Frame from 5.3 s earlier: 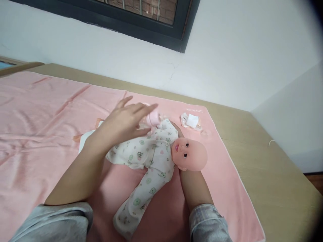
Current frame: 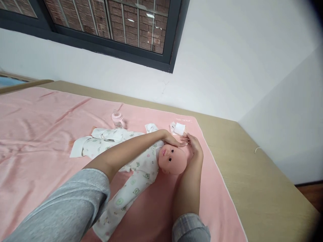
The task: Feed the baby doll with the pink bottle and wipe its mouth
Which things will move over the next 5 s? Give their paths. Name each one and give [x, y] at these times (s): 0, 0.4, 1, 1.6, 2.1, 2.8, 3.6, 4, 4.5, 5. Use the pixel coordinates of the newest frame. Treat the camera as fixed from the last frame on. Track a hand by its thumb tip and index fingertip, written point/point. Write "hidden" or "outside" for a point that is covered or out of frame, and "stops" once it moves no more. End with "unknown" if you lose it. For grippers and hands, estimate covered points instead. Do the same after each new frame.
white wipe: [179, 128] [179, 128] [179, 128] [179, 128] [173, 132] [156, 143] [155, 142] [157, 152] [162, 156] [161, 155]
right hand: [187, 133]/[184, 136] [185, 134]/[182, 137] [185, 134]/[182, 137] [185, 131]/[182, 133] [177, 130]/[178, 130] [161, 142]/[159, 134] [161, 138]/[161, 121] [183, 138]/[181, 130] [176, 137]/[175, 132] [175, 135]/[174, 131]

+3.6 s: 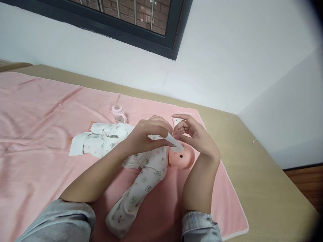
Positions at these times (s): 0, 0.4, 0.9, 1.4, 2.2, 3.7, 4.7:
white wipe: [172, 141] [167, 148] [171, 152] [170, 151] [171, 146] [176, 139] [178, 142]
left hand: [177, 144]/[172, 145] [171, 148]/[169, 148] [171, 151]/[170, 152] [170, 149]/[169, 152] [169, 145]/[171, 147] [169, 141]/[176, 145] [170, 145]/[178, 149]
right hand: [177, 135]/[174, 117] [191, 133]/[188, 124] [182, 132]/[180, 126] [181, 130]/[180, 125] stops

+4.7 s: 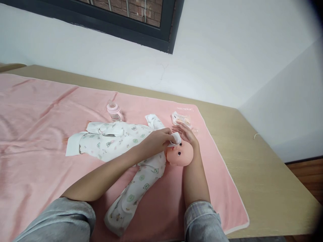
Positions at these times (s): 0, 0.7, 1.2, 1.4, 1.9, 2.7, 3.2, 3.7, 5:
white wipe: [175, 139] [172, 143] [171, 145] [171, 146] [170, 144] [169, 142] [171, 140] [173, 138] [175, 139]
left hand: [167, 142]/[175, 146] [166, 145]/[172, 148] [167, 147]/[168, 149] [167, 146]/[168, 149] [168, 143]/[167, 147] [168, 141]/[169, 143] [169, 141]/[172, 142] [169, 141]/[174, 144] [170, 142]/[176, 145]

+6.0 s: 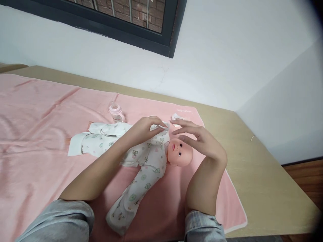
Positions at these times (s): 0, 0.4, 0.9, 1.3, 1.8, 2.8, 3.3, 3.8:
pink baby bottle: [117, 113] [117, 113] [117, 113] [117, 113] [117, 113] [118, 110] [154, 119] [160, 122]
white wipe: [159, 127] [160, 130] [189, 123] [182, 115] [180, 121] [180, 121] [180, 121] hidden
clear bottle cap: hidden hidden hidden hidden [195, 129] [201, 131] [198, 112] [169, 115]
left hand: [164, 129]/[168, 129] [159, 129]/[163, 130] [118, 99]/[122, 94] [106, 95]/[109, 93] [113, 111]/[105, 95] [120, 115]/[119, 103] [154, 128]/[161, 111] [162, 131]/[164, 109]
right hand: [181, 137]/[173, 135] [171, 136]/[164, 133] [191, 120]/[191, 118] [185, 118]/[186, 113] [196, 127]/[198, 123] [197, 128]/[206, 127] [194, 117]/[209, 99] [161, 126]/[172, 103]

